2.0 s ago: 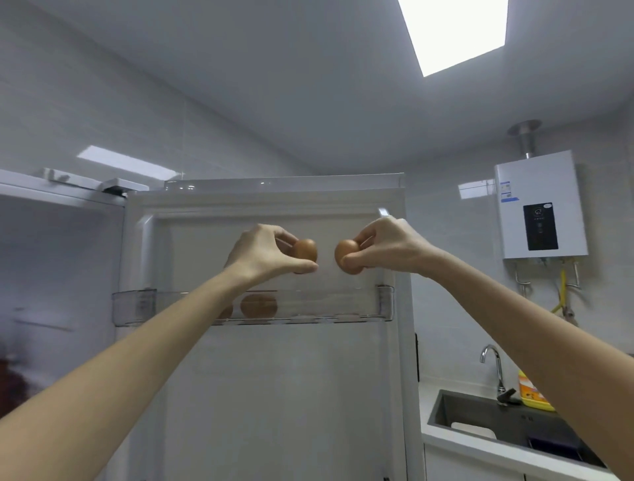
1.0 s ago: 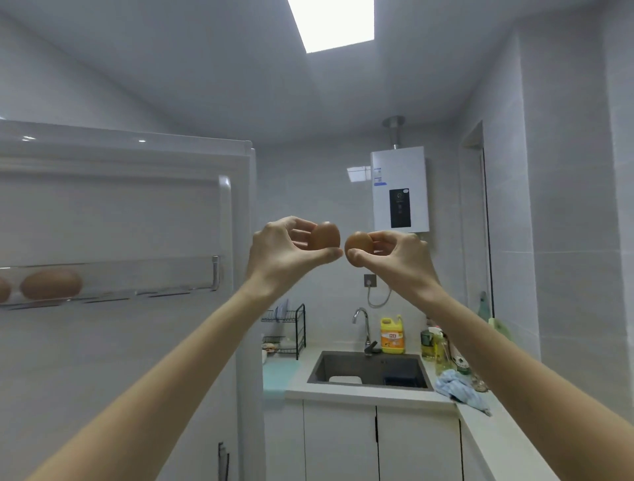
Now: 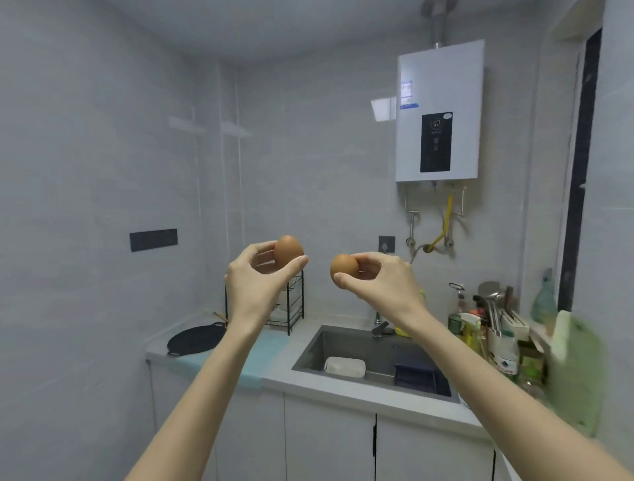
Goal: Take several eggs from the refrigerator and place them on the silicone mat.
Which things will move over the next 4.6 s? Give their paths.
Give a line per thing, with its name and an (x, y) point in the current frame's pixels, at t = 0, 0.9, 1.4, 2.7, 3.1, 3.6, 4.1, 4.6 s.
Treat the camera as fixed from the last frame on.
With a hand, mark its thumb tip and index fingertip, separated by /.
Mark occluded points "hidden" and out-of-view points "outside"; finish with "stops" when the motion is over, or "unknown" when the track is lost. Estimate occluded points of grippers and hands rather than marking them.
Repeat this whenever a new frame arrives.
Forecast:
brown egg: (288, 251) (258, 301) (243, 324) (266, 351) (264, 348) (259, 334) stops
brown egg: (344, 269) (290, 289) (269, 309) (269, 337) stops
left hand: (308, 258)/(284, 242) (271, 295)/(261, 289) (253, 312)/(246, 309) (261, 334)/(259, 332) (260, 332)/(259, 328) (256, 319)/(259, 317) (243, 323)/(241, 318) (214, 358)/(207, 353)
right hand: (334, 276)/(343, 264) (286, 291)/(287, 286) (267, 308)/(268, 305) (266, 334)/(268, 336) (266, 331)/(268, 333) (268, 319)/(267, 317) (257, 318)/(251, 314) (226, 355)/(214, 352)

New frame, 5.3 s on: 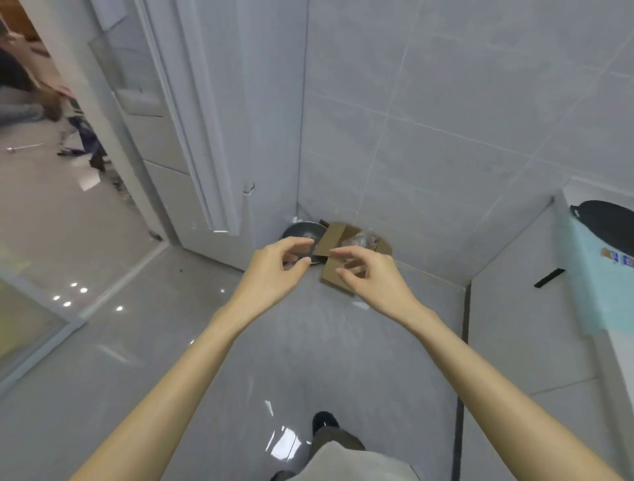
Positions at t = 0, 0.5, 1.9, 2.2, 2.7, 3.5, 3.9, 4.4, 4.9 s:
left hand: (308, 258)/(316, 242) (148, 246)/(156, 233) outside outside outside outside outside outside outside
right hand: (339, 270)/(330, 251) (184, 268)/(176, 256) (20, 36)/(26, 18) outside outside outside outside outside unknown

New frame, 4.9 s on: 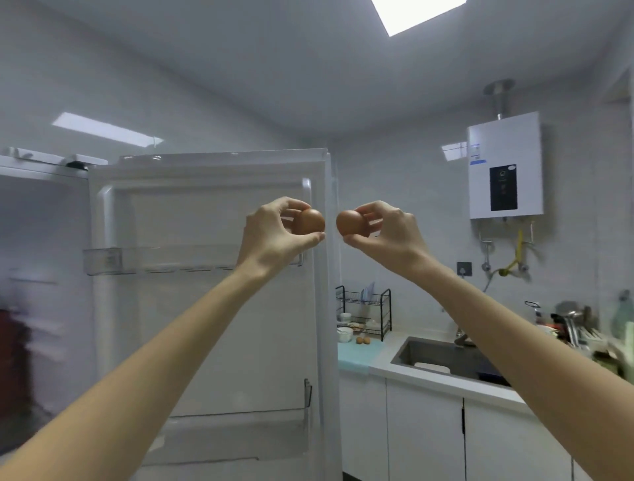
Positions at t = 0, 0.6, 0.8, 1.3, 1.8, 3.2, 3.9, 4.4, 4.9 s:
brown egg: (309, 223) (433, 243) (438, 244) (409, 263) (380, 275) (355, 337) (356, 342) stops
brown egg: (351, 224) (453, 247) (458, 251) (429, 273) (398, 283) (364, 338) (364, 344) stops
left hand: (326, 235)/(311, 211) (443, 250)/(426, 231) (447, 247)/(432, 235) (415, 265)/(403, 258) (385, 277)/(378, 272) (359, 338)/(356, 335) (360, 342)/(357, 340) (359, 341)/(356, 339) (352, 332)/(350, 330)
right hand: (344, 235)/(354, 212) (445, 254)/(452, 237) (451, 258)/(457, 243) (426, 278)/(428, 268) (395, 287)/(398, 280) (363, 338)/(364, 336) (362, 343)/(364, 342) (362, 341)/(364, 340) (361, 330)/(359, 328)

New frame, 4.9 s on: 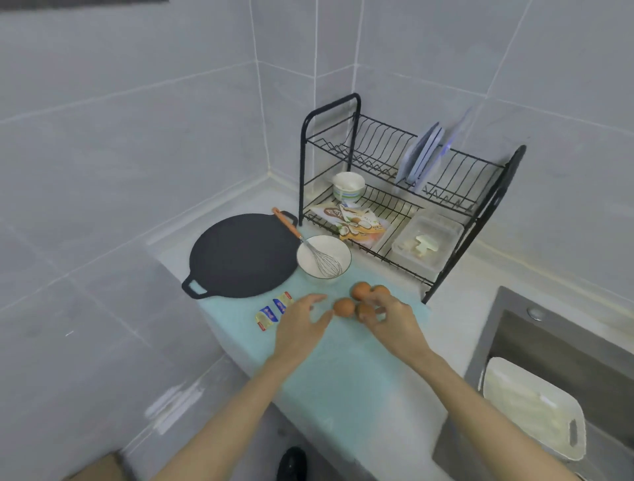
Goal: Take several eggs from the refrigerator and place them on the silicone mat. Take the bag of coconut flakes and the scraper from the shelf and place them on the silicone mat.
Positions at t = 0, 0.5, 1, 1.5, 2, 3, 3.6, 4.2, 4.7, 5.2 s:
left hand: (332, 311)/(326, 296) (225, 428)/(216, 396) unknown
right hand: (364, 315)/(359, 303) (286, 393)/(271, 368) unknown

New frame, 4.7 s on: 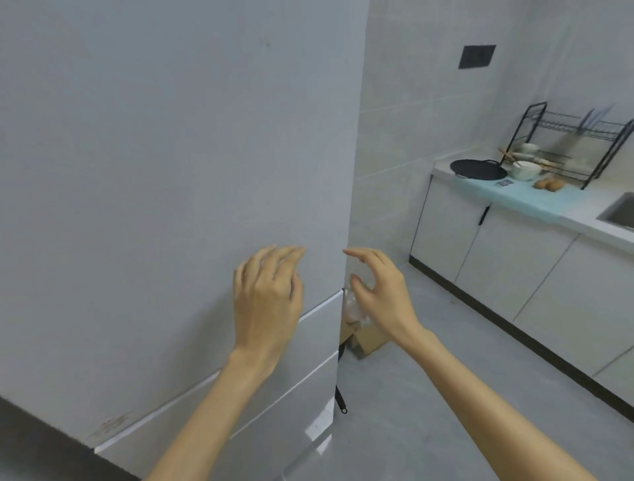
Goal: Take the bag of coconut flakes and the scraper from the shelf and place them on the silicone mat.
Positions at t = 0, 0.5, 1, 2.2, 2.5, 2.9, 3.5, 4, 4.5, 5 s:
left hand: (287, 273)/(298, 247) (472, 228)/(483, 209) (593, 181)/(601, 164) (561, 135)/(563, 128) (546, 136)/(548, 132) (536, 138)/(535, 136) (529, 152)/(524, 157) (530, 156)/(530, 160) (536, 147)/(536, 145) (544, 149)/(543, 147)
right hand: (355, 276)/(345, 250) (532, 261)/(528, 236) outside (599, 142)/(599, 134) (578, 141)/(577, 134) (561, 144)/(557, 141) (542, 157)/(549, 158) (548, 156)/(553, 158) (556, 145)/(558, 149) (567, 151)/(565, 153)

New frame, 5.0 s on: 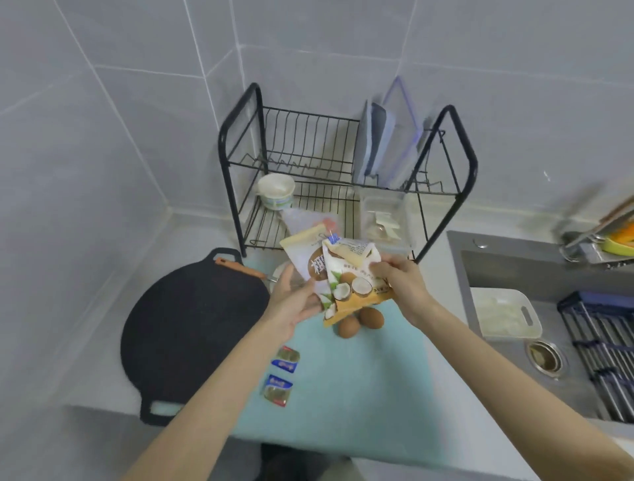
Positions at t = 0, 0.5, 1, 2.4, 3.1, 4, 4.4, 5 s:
bag of coconut flakes: (337, 275) (364, 378) (356, 391) stops
translucent plastic bag with orange piece: (312, 221) (312, 221) (312, 221) (312, 231) (325, 223) (398, 365) stops
left hand: (319, 279)/(312, 259) (350, 395)/(333, 368) (326, 389)/(321, 363) (290, 256)/(296, 243) (296, 254)/(296, 232) (365, 320)/(367, 290) (358, 301)/(361, 275) (337, 255)/(344, 234)
right hand: (371, 269)/(367, 270) (399, 364)/(397, 359) (387, 365)/(387, 348) (325, 237)/(323, 224) (338, 231)/(345, 213) (415, 358)/(416, 349) (427, 319)/(412, 302) (399, 243)/(384, 232)

